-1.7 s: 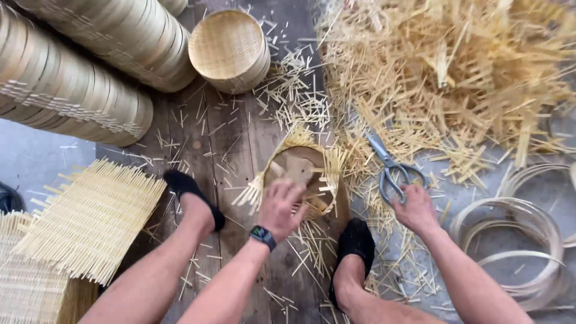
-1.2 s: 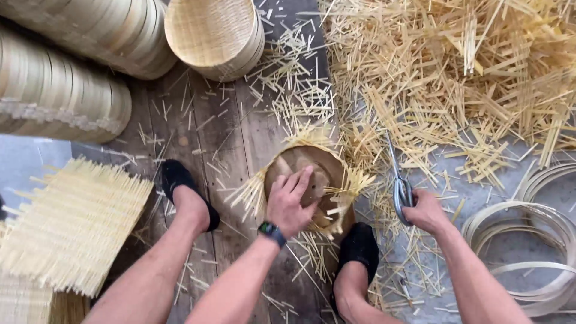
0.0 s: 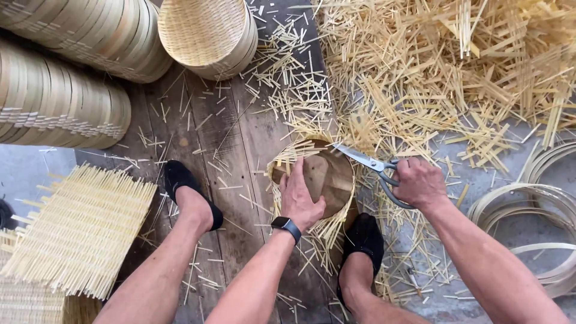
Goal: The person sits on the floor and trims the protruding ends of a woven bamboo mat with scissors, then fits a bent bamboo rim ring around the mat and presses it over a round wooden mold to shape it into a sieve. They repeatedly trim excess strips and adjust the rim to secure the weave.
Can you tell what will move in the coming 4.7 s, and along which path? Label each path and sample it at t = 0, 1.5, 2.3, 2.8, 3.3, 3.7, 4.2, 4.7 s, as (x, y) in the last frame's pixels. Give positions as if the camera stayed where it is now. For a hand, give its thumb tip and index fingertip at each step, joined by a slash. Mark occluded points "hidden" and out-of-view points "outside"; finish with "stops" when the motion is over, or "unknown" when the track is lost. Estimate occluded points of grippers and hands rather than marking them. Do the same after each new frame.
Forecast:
metal scissors: (376, 166) (370, 163) (371, 165) (370, 165) (362, 166) (356, 163) (365, 170) (417, 145)
round wooden mold: (315, 182) (310, 181) (311, 182) (309, 182) (315, 186) (312, 185) (312, 190) (317, 194)
round woven bamboo sieve: (312, 184) (308, 179) (311, 180) (309, 182) (315, 186) (312, 185) (312, 190) (317, 194)
left hand: (322, 197)/(298, 156) (305, 201)/(322, 179) (317, 200)/(313, 157) (314, 198)/(309, 157) (313, 204)/(334, 175) (332, 210)/(331, 185) (326, 219)/(327, 200) (307, 151)/(300, 149)
right hand: (398, 175)/(405, 171) (395, 172)/(399, 169) (391, 174)/(400, 167) (390, 182)/(392, 172) (375, 177)/(390, 160) (371, 179)/(392, 162) (383, 185)/(389, 180) (378, 191)/(383, 179)

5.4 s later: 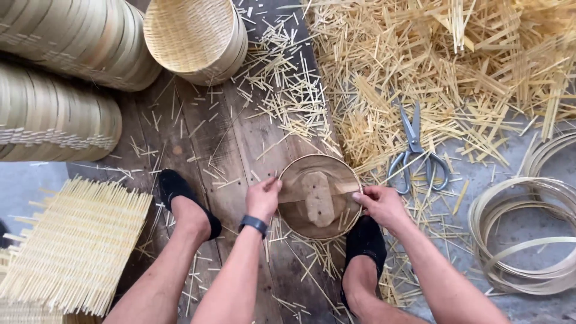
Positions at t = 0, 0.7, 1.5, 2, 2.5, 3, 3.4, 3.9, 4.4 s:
round wooden mold: (319, 197) (311, 175) (322, 181) (394, 174) (389, 184) (402, 191) (380, 189) (301, 182) (311, 179)
round woven bamboo sieve: (319, 197) (311, 175) (312, 164) (281, 185) (266, 89) (185, 31) (196, 21) stops
left hand: (280, 182)/(274, 178) (283, 202)/(287, 196) (284, 180)/(288, 164) (256, 177)/(242, 170) (254, 138)/(264, 127) (195, 72)/(203, 63) (223, 87)/(215, 66) (185, 193)/(175, 176) (104, 229)/(102, 231)
right hand: (355, 196)/(355, 192) (341, 189)/(338, 194) (319, 194)/(339, 179) (417, 182)/(399, 169) (409, 191)/(399, 178) (423, 197)/(416, 182) (407, 196)/(391, 183) (337, 195)/(329, 194) (351, 197)/(348, 202)

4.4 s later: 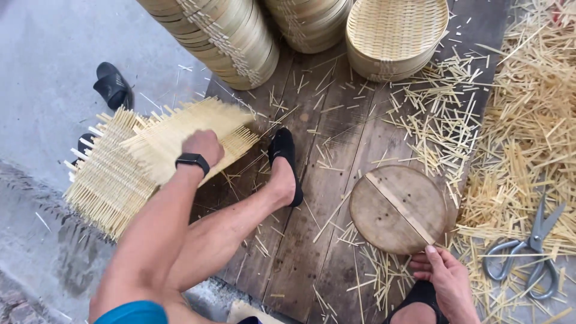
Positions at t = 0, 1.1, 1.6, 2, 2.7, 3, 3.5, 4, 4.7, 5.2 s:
square woven bamboo mat: (187, 137) (388, 197) (398, 192) stops
bamboo rim ring: hidden hidden outside outside (469, 212) (419, 285) outside (438, 228) (411, 200) (396, 194)
left hand: (216, 143)/(211, 144) (347, 190)/(345, 183) (348, 162)/(324, 137) (430, 185)/(434, 185) (387, 172)/(411, 201) (409, 185)/(374, 167) (416, 179)/(407, 232) (384, 163)/(387, 180) (359, 166)/(365, 166) (354, 180)/(351, 173)
right hand: (432, 248)/(421, 250) (436, 231)/(440, 225) outside outside (420, 286)/(459, 238) (436, 261)/(443, 252) (433, 234)/(421, 222) (549, 226)/(518, 237) (467, 215)/(473, 209) (443, 210)/(455, 200)

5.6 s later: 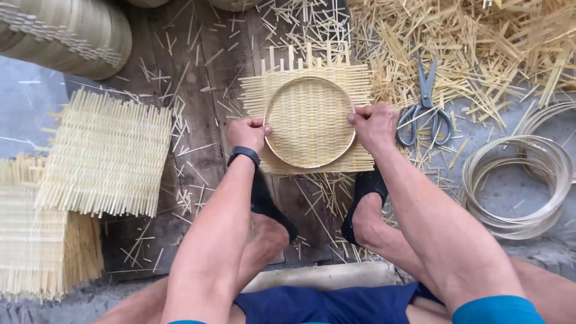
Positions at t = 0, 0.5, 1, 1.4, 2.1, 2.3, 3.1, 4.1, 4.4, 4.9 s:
metal scissors: (427, 104) (427, 104) (427, 104) (427, 104) (427, 104) (427, 104) (427, 104) (419, 126) (441, 139) (360, 140)
round wooden mold: hidden hidden hidden hidden hidden hidden hidden (324, 126) (327, 113) (324, 127)
square woven bamboo mat: (308, 117) (308, 117) (312, 126) (322, 115) (327, 118) (324, 120) (317, 131) (322, 130) (325, 118) (320, 128)
bamboo rim ring: (310, 122) (311, 123) (312, 134) (322, 124) (326, 127) (324, 132) (318, 133) (323, 130) (326, 117) (323, 128)
left hand: (269, 129)/(263, 122) (270, 128)/(266, 122) (273, 138)/(265, 126) (314, 82)/(314, 78) (319, 83)/(319, 78) (316, 88)/(317, 80) (315, 94)/(314, 95) (350, 154)/(332, 99) (341, 149)/(338, 130) (331, 147)/(304, 111)
right hand: (351, 116)/(358, 108) (351, 120)/(357, 116) (333, 136)/(348, 106) (300, 171)/(296, 131) (308, 163)/(301, 135) (300, 170)/(299, 137) (338, 94)/(336, 99) (409, 154)/(419, 152) (419, 152)/(421, 153) (358, 145)/(363, 154)

